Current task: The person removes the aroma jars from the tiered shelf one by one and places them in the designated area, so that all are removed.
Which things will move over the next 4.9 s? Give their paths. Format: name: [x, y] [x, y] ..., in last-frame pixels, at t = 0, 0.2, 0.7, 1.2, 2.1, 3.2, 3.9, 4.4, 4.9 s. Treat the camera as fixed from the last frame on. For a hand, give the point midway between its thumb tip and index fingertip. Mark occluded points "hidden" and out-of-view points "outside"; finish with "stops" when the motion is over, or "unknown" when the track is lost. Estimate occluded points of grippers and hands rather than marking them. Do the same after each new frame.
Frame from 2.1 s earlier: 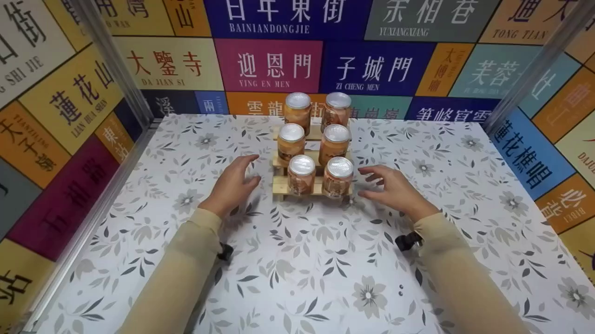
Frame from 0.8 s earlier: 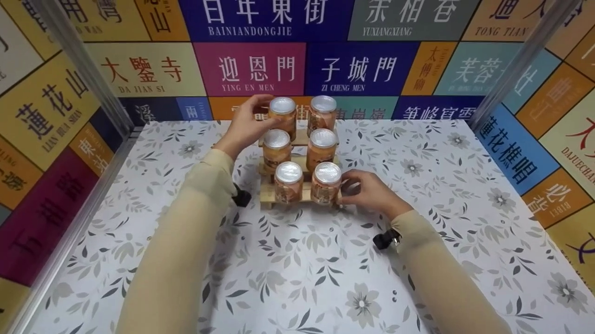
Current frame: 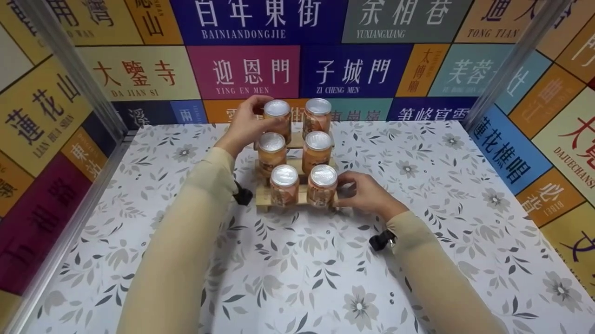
orange aroma jar with silver lid: [277, 118] [276, 117] [238, 119] [228, 144] [234, 161] [230, 164] stops
left hand: [285, 106] [282, 103] [243, 102] [232, 128] [238, 145] [274, 111] [318, 100] [323, 103] [325, 105]

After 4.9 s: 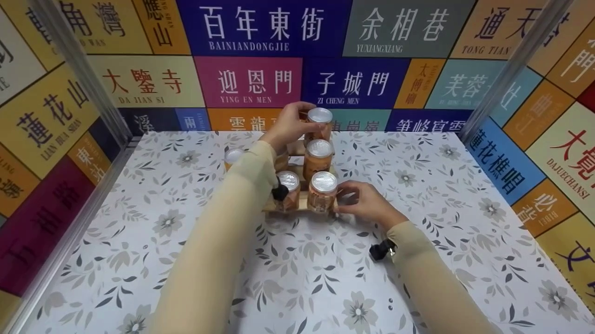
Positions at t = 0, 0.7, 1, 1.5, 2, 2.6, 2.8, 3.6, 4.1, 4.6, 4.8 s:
orange aroma jar with silver lid: [318, 124] [306, 111] [282, 106] [233, 114] [202, 137] [202, 169] stops
left hand: [326, 114] [310, 97] [287, 92] [239, 98] [206, 121] [206, 154] [208, 157] [209, 149] [248, 141] [271, 146] [276, 146]

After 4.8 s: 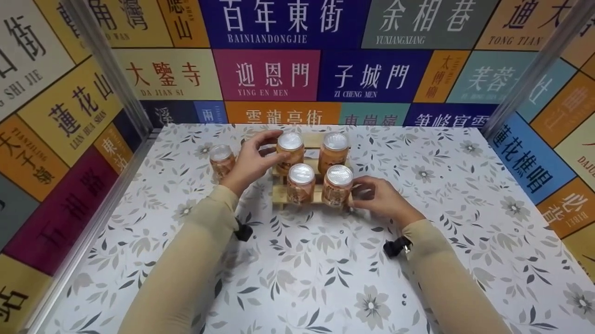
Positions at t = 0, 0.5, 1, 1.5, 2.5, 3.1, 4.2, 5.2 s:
orange aroma jar with silver lid: [290, 151] [290, 151] [288, 151] [265, 155] [253, 178] stops
left hand: [292, 138] [296, 137] [292, 138] [269, 139] [257, 165] [251, 160] [329, 140] [341, 138]

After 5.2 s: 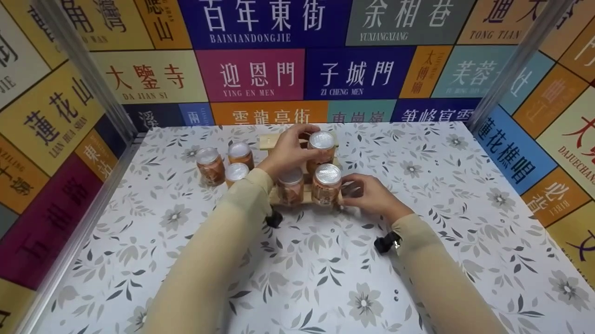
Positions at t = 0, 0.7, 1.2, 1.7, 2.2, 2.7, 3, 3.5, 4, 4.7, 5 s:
orange aroma jar with silver lid: [322, 149] [287, 138] [233, 146] [201, 165] [206, 184] stops
left hand: [328, 136] [294, 122] [237, 129] [202, 148] [208, 169] [209, 176] [210, 176] [224, 157] [279, 152] [325, 163] [318, 166]

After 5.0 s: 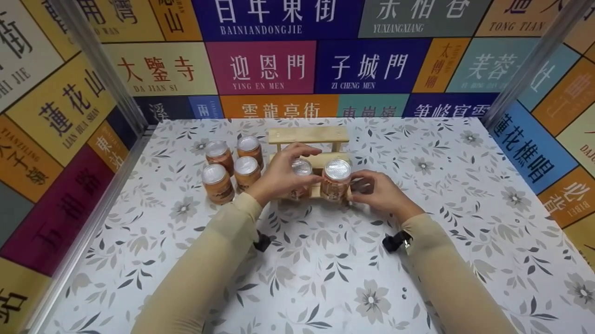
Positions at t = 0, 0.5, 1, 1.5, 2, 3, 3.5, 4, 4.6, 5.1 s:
orange aroma jar with silver lid: [299, 180] [297, 179] [295, 180] [260, 187] [248, 201] stops
orange aroma jar with silver lid: [336, 180] [336, 180] [336, 180] [336, 180] [336, 180] [336, 180] [336, 180] [336, 180] [336, 184] [310, 201]
left hand: [328, 161] [313, 163] [307, 166] [271, 174] [258, 186] [265, 177] [320, 164] [344, 165] [346, 171] [320, 190]

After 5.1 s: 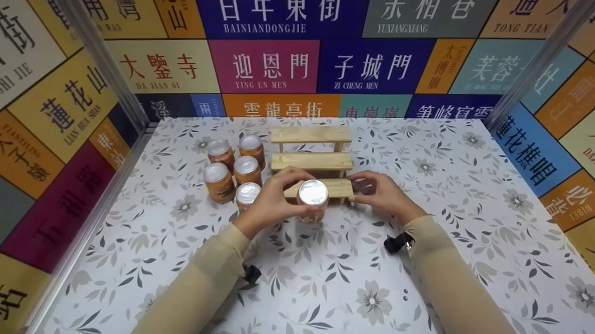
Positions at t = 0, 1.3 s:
orange aroma jar with silver lid: [312, 200] [210, 203]
left hand: [323, 190] [215, 190]

